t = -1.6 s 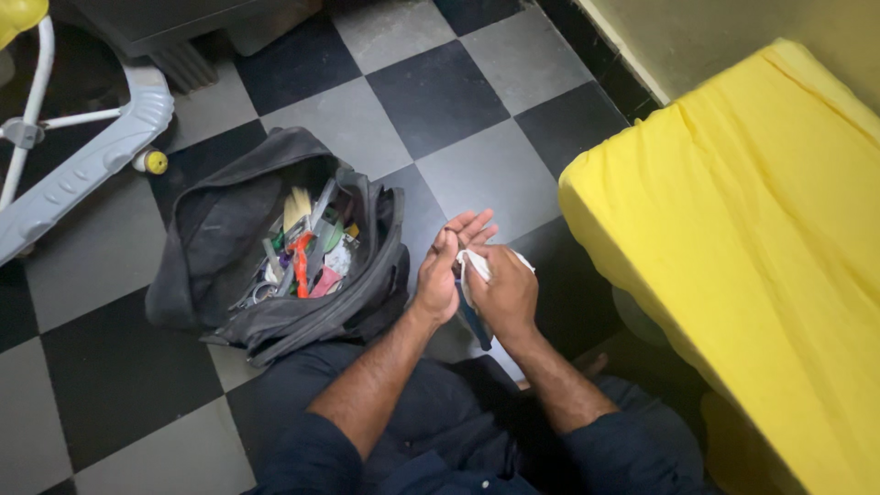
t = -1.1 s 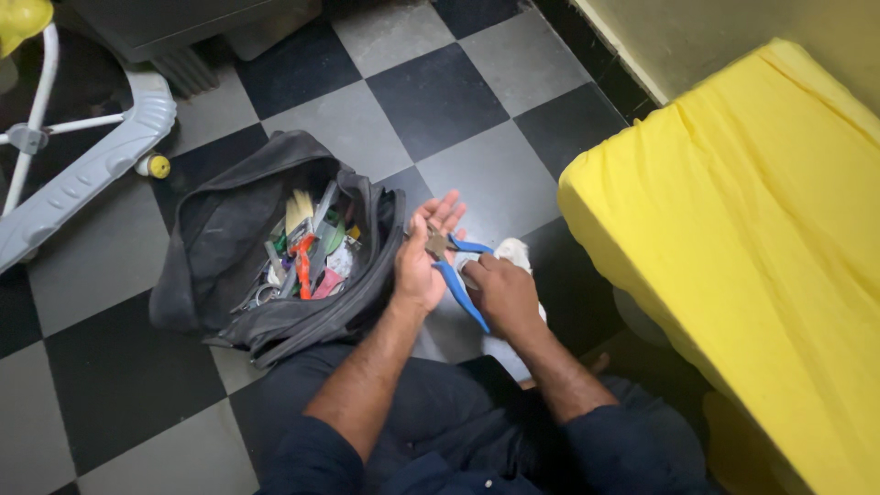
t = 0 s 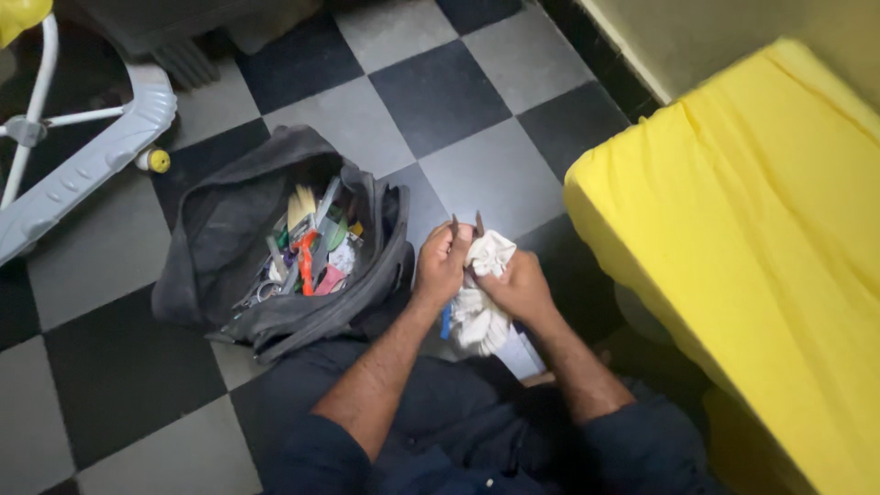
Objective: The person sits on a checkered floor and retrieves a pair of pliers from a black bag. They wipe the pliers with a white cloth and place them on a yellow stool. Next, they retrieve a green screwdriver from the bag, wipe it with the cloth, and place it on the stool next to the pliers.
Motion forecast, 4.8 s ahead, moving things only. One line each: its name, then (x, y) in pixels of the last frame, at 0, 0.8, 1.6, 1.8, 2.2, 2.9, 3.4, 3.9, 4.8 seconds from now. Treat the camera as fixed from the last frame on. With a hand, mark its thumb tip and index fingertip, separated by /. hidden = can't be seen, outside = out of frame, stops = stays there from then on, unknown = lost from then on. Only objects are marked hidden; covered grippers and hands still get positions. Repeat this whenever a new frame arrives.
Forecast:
blue-handled pliers: (461, 272) (470, 272) (462, 270) (462, 270) (454, 261) (441, 241) (435, 238) (428, 250) (482, 256)
white cloth: (483, 292) (484, 259) (510, 339) (486, 313) (480, 289) (484, 293) (488, 277) (489, 280) (496, 267)
left hand: (467, 228)/(475, 237) (458, 229)/(475, 227) (466, 240)/(481, 241) (462, 236)/(478, 243) (449, 229)/(465, 231) (423, 210)/(441, 210) (408, 209)/(422, 203) (389, 191)/(401, 199) (503, 228)/(486, 228)
right hand: (476, 272)/(475, 258) (484, 261)/(491, 247) (490, 272)/(478, 279) (476, 275)/(470, 273) (484, 274)/(493, 265) (481, 274)/(491, 268) (488, 271)/(493, 257) (490, 258)/(497, 265) (468, 279)/(473, 251)

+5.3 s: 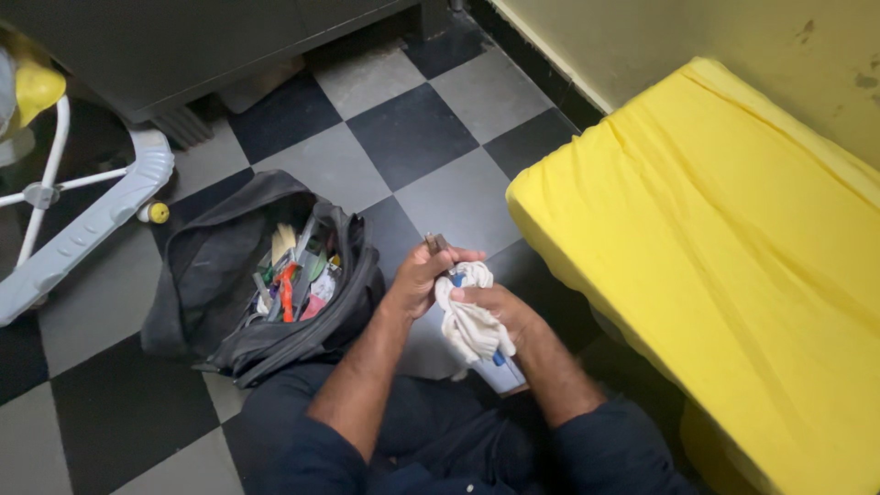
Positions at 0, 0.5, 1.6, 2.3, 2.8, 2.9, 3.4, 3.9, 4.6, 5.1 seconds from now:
blue-handled pliers: (458, 283) (440, 276) (415, 262) (429, 275) (468, 316) (479, 327) (435, 296) (482, 325) (439, 298) (450, 302)
white cloth: (470, 313) (475, 303) (477, 293) (494, 274) (478, 261) (490, 255) (445, 273) (488, 252) (475, 292) (453, 269)
left hand: (450, 252)/(462, 255) (443, 234)/(443, 241) (397, 214)/(399, 221) (436, 277)/(429, 243) (475, 320)/(474, 275) (482, 336)/(483, 292) (450, 294)/(445, 259) (486, 335)/(493, 299) (445, 287)/(438, 257) (455, 292)/(440, 266)
right hand: (457, 293)/(445, 292) (451, 297)/(455, 290) (466, 292)/(471, 279) (488, 263)/(494, 247) (475, 257)/(495, 245) (487, 247)/(498, 236) (453, 294)/(447, 270) (491, 256)/(491, 243) (480, 260)/(492, 262) (457, 290)/(449, 265)

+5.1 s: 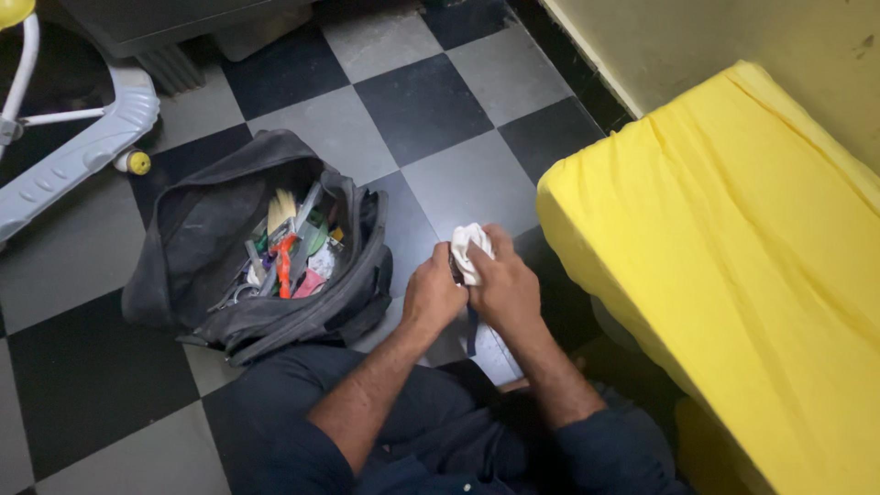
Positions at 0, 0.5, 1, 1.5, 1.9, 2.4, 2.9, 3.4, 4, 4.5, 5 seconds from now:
blue-handled pliers: (458, 286) (456, 285) (454, 282) (450, 280) (443, 282) (435, 270) (441, 266) (445, 266) (479, 248) (487, 251) (485, 253)
white cloth: (470, 253) (475, 258) (479, 254) (478, 251) (473, 308) (479, 289) (460, 280) (434, 279) stops
left hand: (464, 276)/(451, 248) (460, 268)/(453, 257) (455, 268)/(455, 256) (460, 262)/(458, 252) (460, 267)/(461, 254) (458, 256)/(450, 246) (452, 251)/(444, 241) (452, 247)/(446, 238) (454, 237)/(458, 261) (462, 250)/(457, 286) (470, 252)/(476, 279)
right hand: (470, 275)/(466, 248) (472, 269)/(470, 255) (470, 275)/(468, 264) (472, 262)/(471, 251) (471, 264)/(464, 257) (501, 253)/(503, 249) (455, 293)/(456, 254) (451, 301)/(459, 263) (503, 248)/(501, 277) (512, 251)/(513, 287) (499, 255)/(489, 292)

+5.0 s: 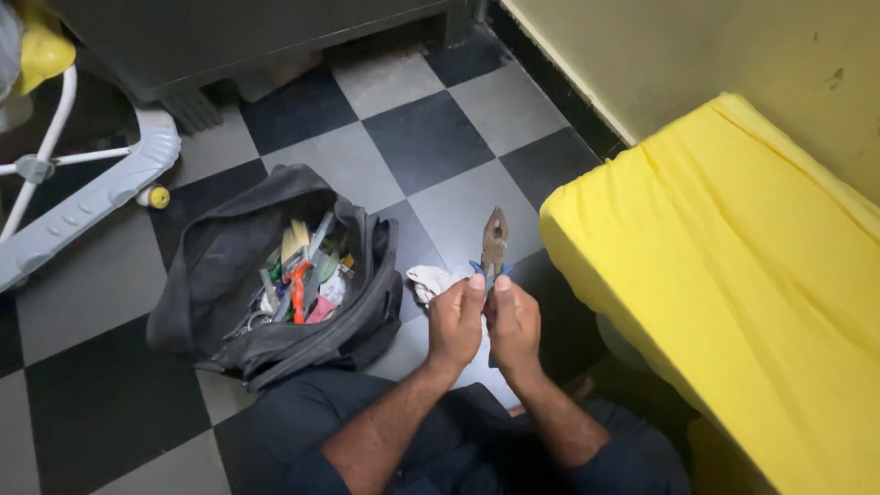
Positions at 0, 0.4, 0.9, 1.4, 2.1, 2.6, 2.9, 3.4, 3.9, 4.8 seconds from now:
blue-handled pliers: (491, 278) (503, 276) (496, 271) (585, 279) (855, 434) (850, 447) (848, 448) (865, 458) (865, 458) hidden
left hand: (477, 277)/(483, 304) (490, 295)/(485, 297) (485, 286)/(479, 259) (575, 289)/(569, 259) (850, 435)/(838, 410) (855, 451)/(818, 427) (843, 448)/(817, 419) (842, 448)/(863, 394) (620, 373)/(620, 267) (310, 329)/(245, 267)
right hand: (504, 280)/(496, 315) (521, 277)/(500, 306) (510, 272)/(495, 297) (582, 289)/(587, 275) (857, 438)/(859, 442) (850, 449)/(863, 446) (854, 451)/(871, 450) (866, 436)/outside (661, 363)/(780, 311) (325, 357)/(344, 257)

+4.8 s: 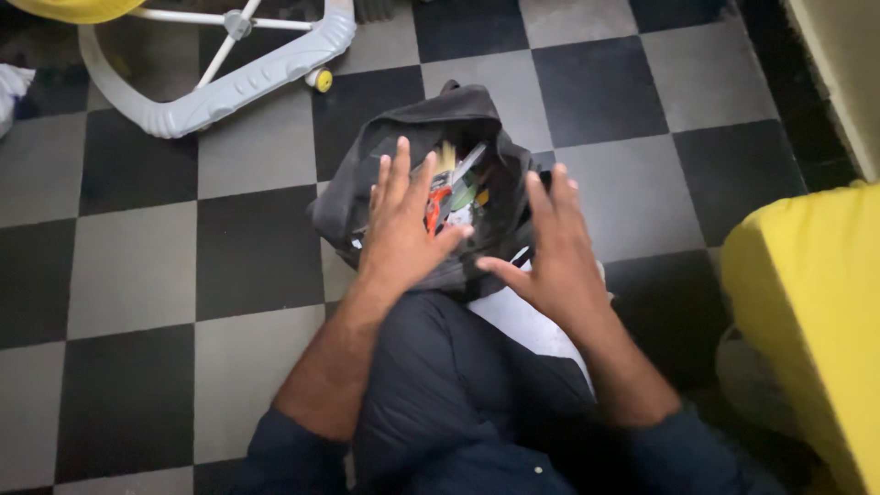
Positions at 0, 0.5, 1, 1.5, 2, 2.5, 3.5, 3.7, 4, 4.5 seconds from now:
green-handled screwdriver: hidden (414, 187) (407, 186) (401, 185) (395, 184) (390, 174) (561, 239) (579, 241) (582, 239) (566, 210)
left hand: (468, 235)/(430, 154) (391, 179)/(392, 159) (400, 198)/(395, 191) (395, 197)/(396, 196) (397, 195)/(390, 189) (387, 207)/(381, 204) (562, 227)/(567, 204) (586, 215)/(598, 191) (590, 217)/(606, 211) (558, 174)/(596, 171)
right hand: (480, 267)/(534, 174) (429, 230)/(425, 169) (418, 204)/(415, 168) (409, 223)/(407, 165) (413, 221)/(420, 158) (428, 186)/(433, 136) (593, 212)/(583, 190) (609, 212)/(600, 195) (637, 214)/(645, 197) (576, 247)/(581, 238)

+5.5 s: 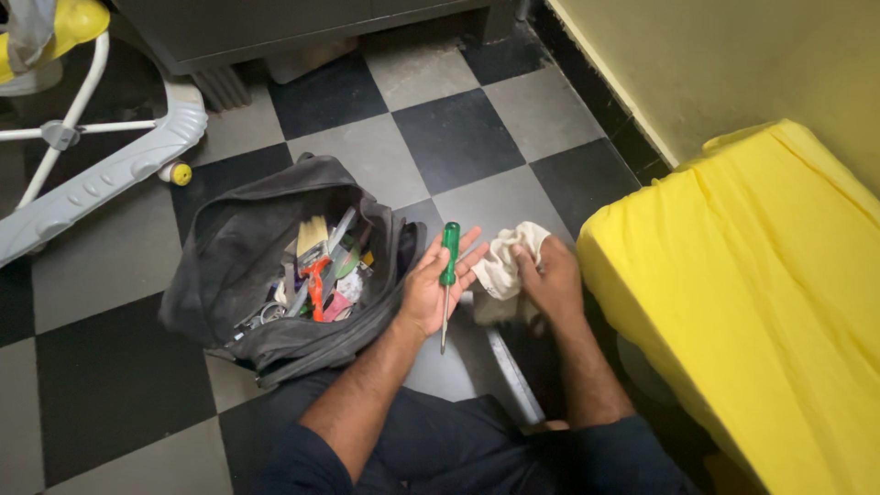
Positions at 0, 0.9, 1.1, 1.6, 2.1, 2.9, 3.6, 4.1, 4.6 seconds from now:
white cloth: (507, 271) (488, 284) (468, 306) (444, 313) (501, 280) (495, 279) (487, 307) (495, 303) (476, 293)
green-handled screwdriver: (448, 278) (471, 297) (456, 266) (437, 256) (488, 280) (478, 278) (445, 270) (456, 291) (462, 290)
left hand: (445, 249)/(456, 224) (471, 261)/(488, 241) (448, 245)/(468, 225) (423, 225)/(441, 198) (484, 269)/(494, 244) (469, 259)/(486, 243) (433, 232)/(438, 211) (452, 239)/(467, 227) (460, 245)/(469, 231)
right hand: (517, 250)/(521, 243) (488, 269)/(486, 253) (463, 290)/(463, 283) (442, 304)/(444, 296) (501, 257)/(497, 251) (490, 255)/(490, 249) (508, 261)/(511, 269) (511, 245)/(504, 251) (479, 259)/(477, 245)

